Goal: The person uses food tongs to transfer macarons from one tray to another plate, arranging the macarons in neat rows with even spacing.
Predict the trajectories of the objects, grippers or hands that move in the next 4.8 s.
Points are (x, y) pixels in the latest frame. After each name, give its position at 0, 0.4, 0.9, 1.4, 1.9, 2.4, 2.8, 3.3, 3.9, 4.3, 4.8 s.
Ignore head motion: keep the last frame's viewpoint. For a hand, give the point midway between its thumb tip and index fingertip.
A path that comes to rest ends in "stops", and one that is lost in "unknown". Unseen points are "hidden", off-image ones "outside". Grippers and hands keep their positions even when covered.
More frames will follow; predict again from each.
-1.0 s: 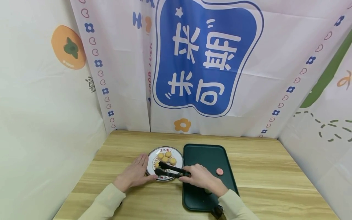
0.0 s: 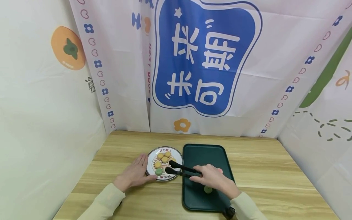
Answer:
black food tongs: (183, 170) (189, 172) (197, 174) (205, 175) (213, 179) (221, 183) (222, 186) (222, 188) (221, 189) (221, 189) (218, 185)
green macaron: (208, 189) (208, 189) (208, 189) (208, 189) (208, 189) (208, 189) (208, 189) (208, 189) (207, 187) (205, 185) (203, 181)
right hand: (186, 174) (192, 175) (200, 177) (208, 178) (217, 182) (225, 186) (226, 188) (225, 190) (225, 191) (224, 191) (222, 187)

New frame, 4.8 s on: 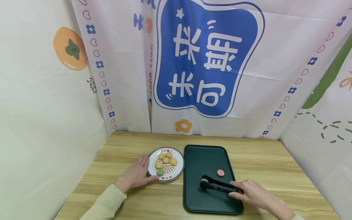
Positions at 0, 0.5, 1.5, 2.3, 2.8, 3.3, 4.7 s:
black food tongs: (220, 186) (213, 179) (204, 172) (198, 168) (195, 167) stops
green macaron: (205, 182) (198, 176) (189, 168) (184, 164) (181, 163) (178, 166) (174, 169)
right hand: (223, 189) (218, 186) (207, 176) (200, 171) (197, 169) (194, 171) (197, 171)

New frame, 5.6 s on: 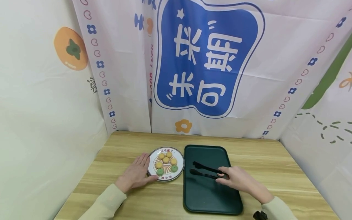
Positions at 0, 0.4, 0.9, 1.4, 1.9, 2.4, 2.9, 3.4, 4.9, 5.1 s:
black food tongs: (209, 171) (216, 172) (225, 173) (229, 174) (234, 174) (235, 175) (234, 176) (232, 176) (214, 173) (212, 173)
pink macaron: (221, 174) (221, 174) (221, 174) (221, 174) (221, 174) (221, 174) (219, 170) (218, 170) (199, 167) (197, 166)
right hand: (211, 175) (218, 177) (228, 179) (231, 180) (236, 181) (237, 182) (237, 183) (236, 184) (216, 176) (214, 176)

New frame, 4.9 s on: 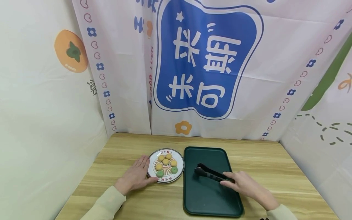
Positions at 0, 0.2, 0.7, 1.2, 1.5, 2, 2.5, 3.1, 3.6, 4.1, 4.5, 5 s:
black food tongs: (214, 175) (211, 174) (204, 173) (195, 169) (189, 170) (184, 168) (181, 169) (181, 170) (186, 168) (192, 169) (200, 168) (213, 167)
pink macaron: (199, 169) (197, 168) (189, 167) hidden hidden hidden hidden (167, 169) stops
right hand: (216, 178) (214, 177) (206, 175) (198, 172) (191, 173) (185, 173) (182, 173) (182, 173) (188, 172) (194, 174) (203, 173) (215, 172)

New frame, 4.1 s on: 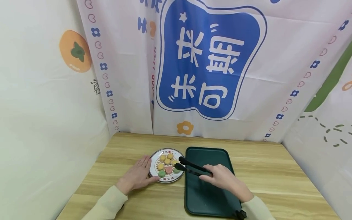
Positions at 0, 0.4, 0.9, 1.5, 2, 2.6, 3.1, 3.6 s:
black food tongs: (194, 169) (202, 169) (215, 168) (228, 168) (241, 171) (249, 172) (253, 174) (254, 175)
right hand: (196, 175) (205, 174) (217, 172) (231, 176) (241, 179) (250, 180) (253, 183) (254, 185)

